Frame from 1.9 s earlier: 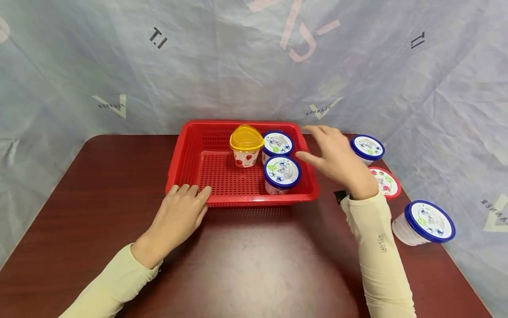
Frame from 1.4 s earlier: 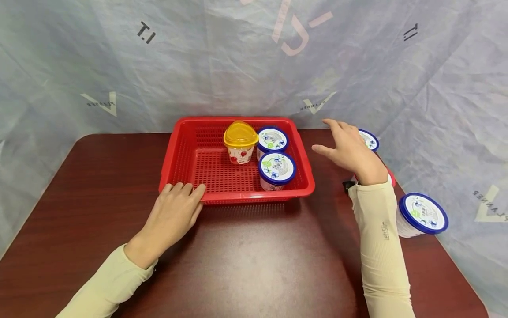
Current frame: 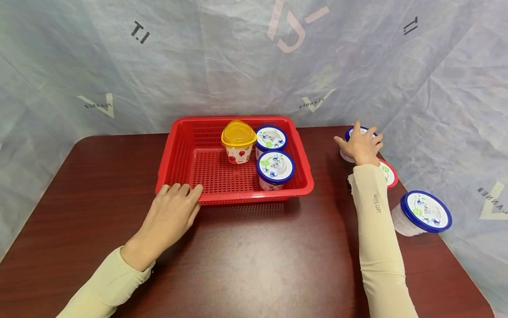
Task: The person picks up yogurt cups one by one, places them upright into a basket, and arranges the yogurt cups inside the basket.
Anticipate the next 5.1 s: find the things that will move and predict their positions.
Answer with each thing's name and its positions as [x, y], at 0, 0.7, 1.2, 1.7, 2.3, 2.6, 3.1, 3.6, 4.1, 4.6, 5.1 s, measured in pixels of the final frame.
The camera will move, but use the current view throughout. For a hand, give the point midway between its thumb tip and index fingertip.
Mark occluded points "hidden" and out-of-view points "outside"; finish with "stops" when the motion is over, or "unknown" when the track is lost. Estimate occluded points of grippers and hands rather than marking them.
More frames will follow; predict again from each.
yogurt cup with blue lid: [356, 143] [344, 147] [345, 146] [345, 141] [341, 132] [338, 130] [337, 128] [336, 127] [333, 126] [330, 125] [320, 125]
right hand: [348, 127] [341, 132] [342, 133] [340, 128] [338, 120] [336, 117] [334, 116] [332, 116] [330, 115] [327, 115] [315, 116]

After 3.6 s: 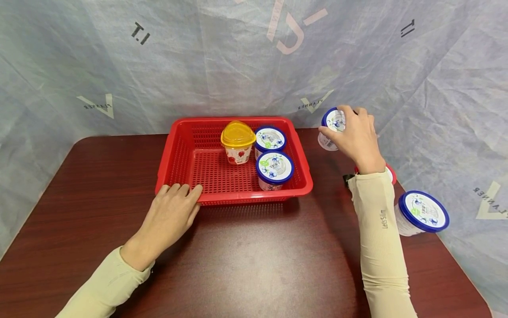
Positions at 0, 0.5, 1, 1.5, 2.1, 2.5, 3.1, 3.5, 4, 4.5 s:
yogurt cup with blue lid: [334, 127] [332, 125] [329, 124] [320, 124] [279, 136] [265, 143] [245, 159] [237, 168] stops
right hand: [331, 116] [328, 116] [326, 116] [314, 117] [272, 135] [255, 146] [241, 171] [233, 177] [231, 173] [230, 170]

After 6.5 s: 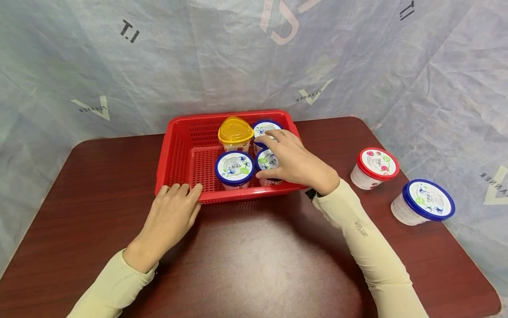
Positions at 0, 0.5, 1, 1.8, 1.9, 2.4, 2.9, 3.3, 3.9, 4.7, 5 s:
yogurt cup with red lid: [375, 169] [375, 169] [375, 169] [375, 169] [375, 169] [375, 169] [375, 169] [373, 170] [370, 168] [367, 162] [363, 157]
right hand: [257, 159] [268, 148] [291, 135] [319, 137] [324, 138] [347, 138] [361, 148] [363, 155] [361, 155] [357, 151] [354, 146]

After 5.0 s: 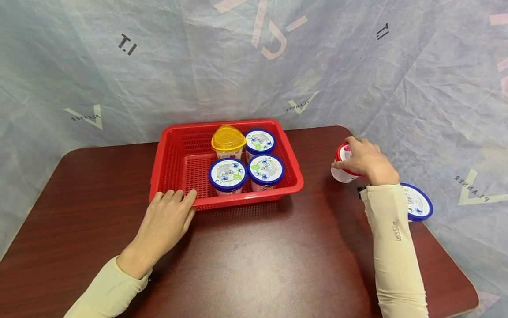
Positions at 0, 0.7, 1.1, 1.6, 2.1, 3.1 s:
yogurt cup with red lid: [349, 162] [336, 149] [334, 145] [329, 143] [323, 143] hidden
right hand: [341, 152] [330, 138] [327, 135] [321, 134] [315, 135] unknown

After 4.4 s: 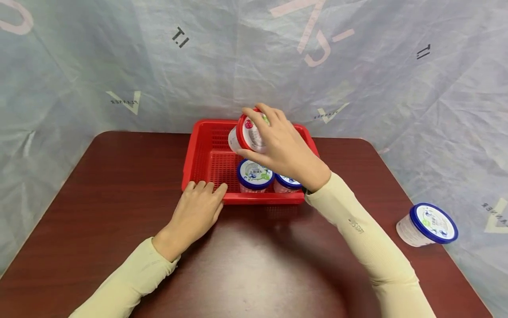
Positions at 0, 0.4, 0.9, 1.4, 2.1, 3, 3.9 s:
yogurt cup with red lid: [250, 133] [227, 130] [219, 132] [218, 140] [221, 147] stops
right hand: [241, 131] [215, 130] [204, 132] [205, 138] [208, 147] [217, 170] [275, 175]

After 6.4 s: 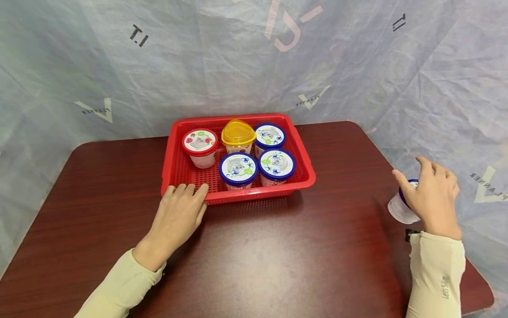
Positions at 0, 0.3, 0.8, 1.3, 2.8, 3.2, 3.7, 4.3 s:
yogurt cup with blue lid: [412, 201] [412, 201] [412, 201] [408, 198] [336, 179] [304, 179] [267, 168] [224, 152]
right hand: [409, 163] [406, 170] [401, 181] [402, 179] [328, 170] [294, 174] [260, 165] [208, 146]

